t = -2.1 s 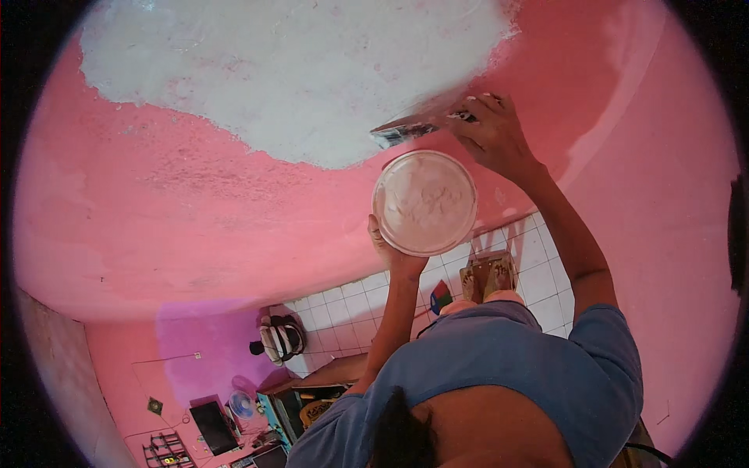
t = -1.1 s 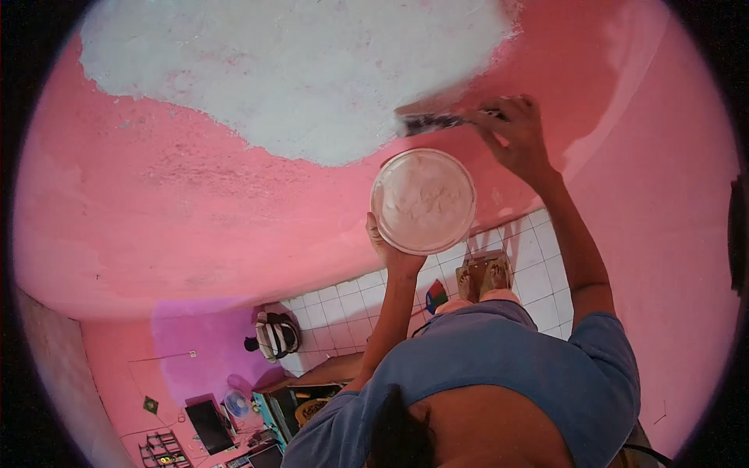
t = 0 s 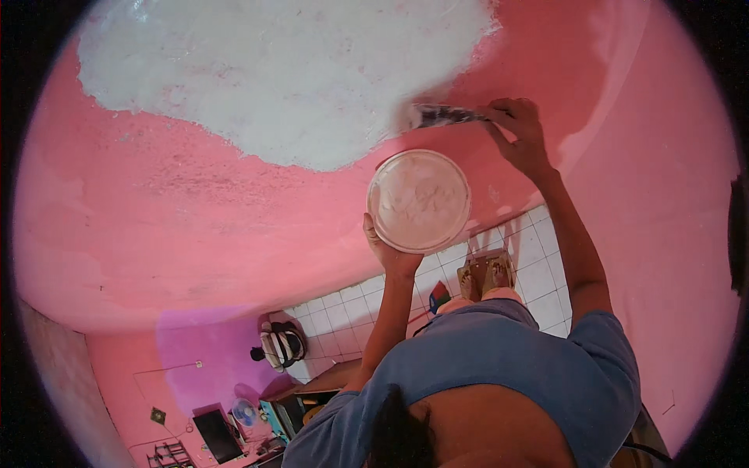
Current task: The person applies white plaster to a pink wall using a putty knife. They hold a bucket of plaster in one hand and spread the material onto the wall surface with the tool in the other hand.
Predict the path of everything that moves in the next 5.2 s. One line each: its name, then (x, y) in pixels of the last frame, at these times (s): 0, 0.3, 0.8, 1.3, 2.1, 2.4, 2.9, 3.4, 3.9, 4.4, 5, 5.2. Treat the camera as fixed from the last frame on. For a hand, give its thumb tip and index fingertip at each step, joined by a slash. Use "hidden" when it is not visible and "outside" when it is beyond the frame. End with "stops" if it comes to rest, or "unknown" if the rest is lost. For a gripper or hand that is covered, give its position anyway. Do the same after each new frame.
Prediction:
metal putty knife with black handle: (462, 115) (478, 106) (481, 96) (460, 201) (483, 218) (497, 226) (498, 217) (488, 244) (519, 211) (507, 204) (505, 211) (504, 218)
right hand: (489, 121)/(482, 106) (500, 114)/(493, 101) (507, 107)/(499, 93) (489, 202)/(471, 187) (503, 234)/(492, 217) (521, 243)/(504, 224) (522, 231)/(514, 213) (501, 242)/(499, 259) (536, 216)/(528, 200) (526, 212)/(513, 190) (526, 219)/(511, 195) (521, 225)/(511, 203)

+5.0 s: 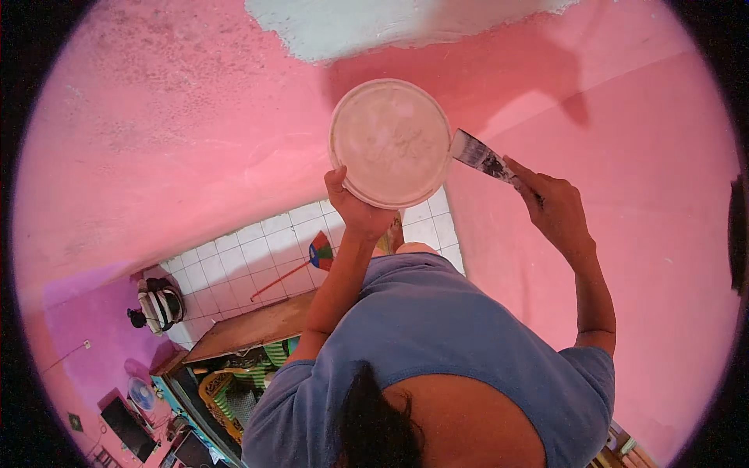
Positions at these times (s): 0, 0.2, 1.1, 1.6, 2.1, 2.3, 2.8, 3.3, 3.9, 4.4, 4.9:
round plastic bucket lid with plaster: (390, 144) (389, 143) (415, 148) (428, 151) (438, 174) (447, 186) (442, 189) (452, 213) (466, 232) (450, 204) (447, 174)
metal putty knife with black handle: (499, 170) (496, 176) (475, 175) (524, 161) (509, 185) (497, 188) (523, 176) (522, 172) (489, 184) (444, 195) (488, 179)
right hand: (520, 183)/(510, 156) (515, 187)/(505, 163) (506, 202)/(495, 181) (541, 179)/(534, 154) (532, 194)/(516, 178) (523, 193)/(505, 175) (546, 183)/(530, 169) (548, 173)/(527, 162) (515, 169)/(496, 169) (481, 187)/(477, 181) (532, 197)/(505, 176)

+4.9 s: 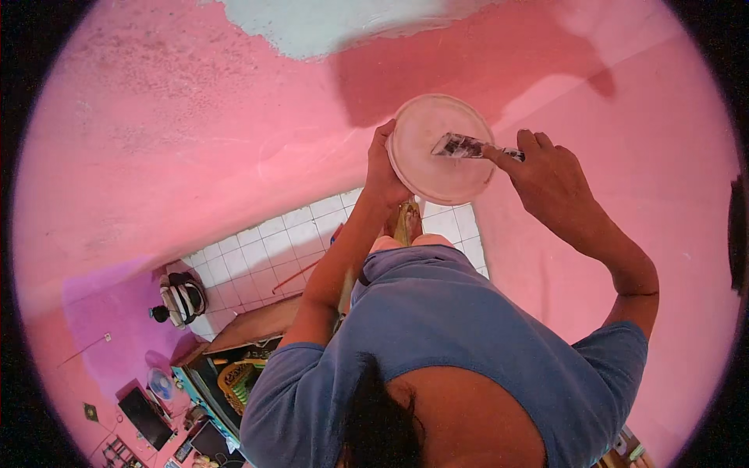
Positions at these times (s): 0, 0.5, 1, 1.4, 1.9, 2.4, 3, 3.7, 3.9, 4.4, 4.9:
round plastic bucket lid with plaster: (441, 149) (441, 137) (432, 124) (426, 123) (432, 126) (426, 123) (426, 125) (426, 128) (426, 129) (413, 125) (422, 137)
metal putty knife with black handle: (479, 150) (500, 151) (491, 140) (492, 134) (491, 142) (500, 145) (505, 136) (496, 126) (505, 125) (467, 160) (519, 127)
left hand: (395, 125)/(425, 113) (378, 118)/(419, 106) (367, 118)/(407, 100) (366, 120)/(400, 100) (377, 123)/(409, 103) (369, 122)/(403, 103) unknown
right hand: (525, 166)/(495, 145) (529, 178)/(514, 155) (518, 166)/(506, 146) (516, 159)/(505, 140) (516, 164)/(502, 144) (525, 167)/(512, 147) (528, 151)/(517, 134) (521, 144)/(511, 124) (528, 135)/(516, 123) (485, 173)/(476, 155) (545, 137)/(524, 114)

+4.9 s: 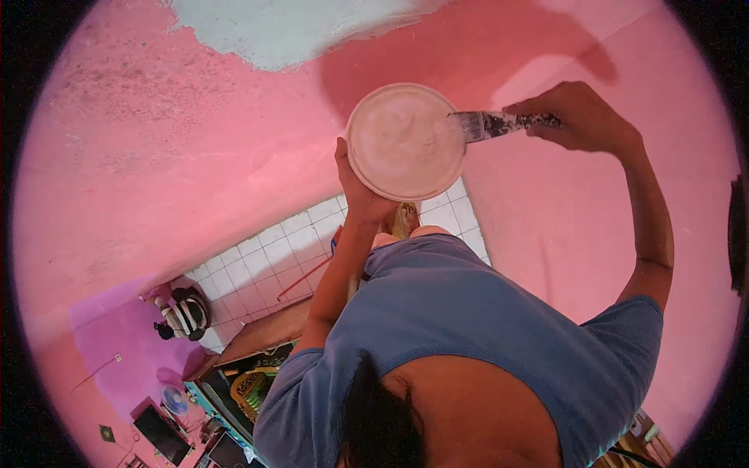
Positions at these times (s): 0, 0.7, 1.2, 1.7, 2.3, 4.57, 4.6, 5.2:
round plastic bucket lid with plaster: (406, 142) (405, 150) (407, 146) (418, 133) (412, 139) (317, 156) (318, 153) (326, 149)
metal putty knife with black handle: (507, 123) (487, 133) (486, 145) (479, 158) (443, 156) (359, 155) (360, 152) (364, 144)
left hand: (338, 140)/(384, 115) (345, 140)/(387, 122) (347, 137)/(388, 117) (361, 132)/(400, 109) (358, 146)/(399, 125) (259, 192)/(280, 150) (260, 190)/(282, 149) (264, 182)/(291, 144)
right hand: (536, 131)/(512, 108) (522, 131)/(494, 120) (520, 144)/(494, 130) (505, 167)/(484, 148) (463, 162)/(455, 153) (388, 165)/(389, 153) (389, 165)/(390, 153) (400, 150)/(393, 136)

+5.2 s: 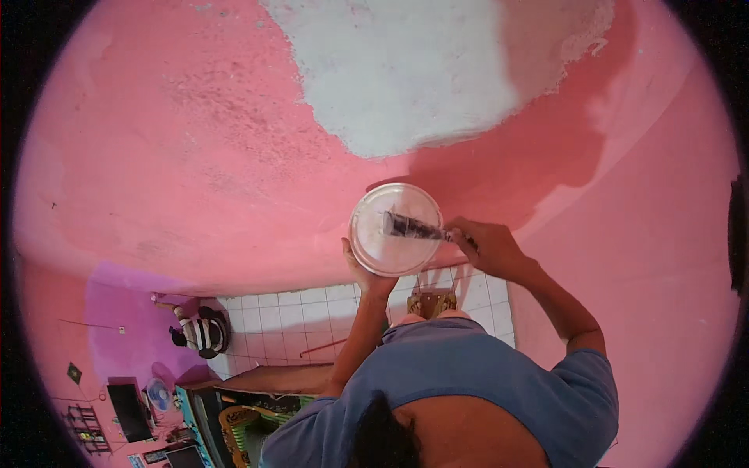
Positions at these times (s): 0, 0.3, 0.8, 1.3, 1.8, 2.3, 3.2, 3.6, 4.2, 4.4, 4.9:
round plastic bucket lid with plaster: (397, 229) (396, 230) (414, 225) (417, 220) (415, 221) (412, 221) (411, 225) stops
metal putty knife with black handle: (429, 232) (444, 222) (460, 213) (468, 193) (454, 144) (478, 139) (447, 152) (481, 147) (489, 145) (457, 146) (473, 145)
left hand: (341, 241)/(369, 218) (341, 235)/(370, 215) (355, 221)/(386, 205) (352, 225)/(391, 202) unknown
right hand: (455, 241)/(452, 229) (468, 234)/(464, 215) (481, 229)/(472, 205) (501, 211)/(482, 188) (489, 151)/(466, 138) (494, 146)/(496, 135) (473, 161)/(458, 149) (500, 160)/(488, 143) (504, 162)/(500, 145) (472, 158)/(461, 143) (483, 153)/(476, 142)

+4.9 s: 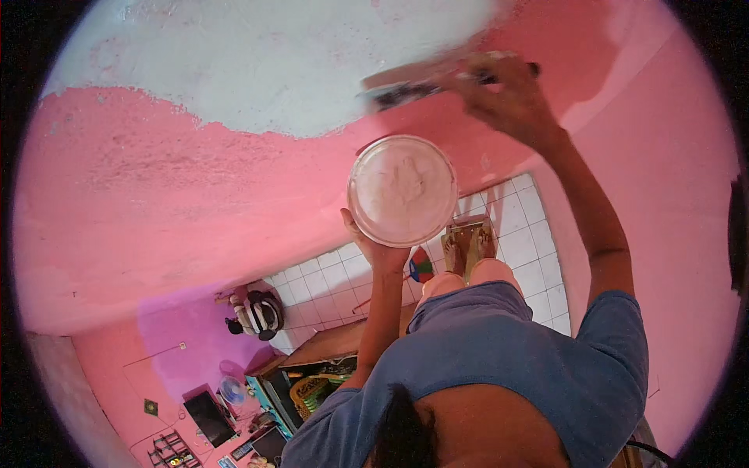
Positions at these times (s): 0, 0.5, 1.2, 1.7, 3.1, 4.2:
metal putty knife with black handle: (451, 83) (495, 55) (500, 69) (512, 65) (465, 80) (449, 113)
right hand: (466, 90)/(453, 78) (517, 70)/(496, 48) (510, 86)/(505, 61) (516, 85)/(521, 64) (479, 96)/(472, 77) (473, 124)/(465, 103)

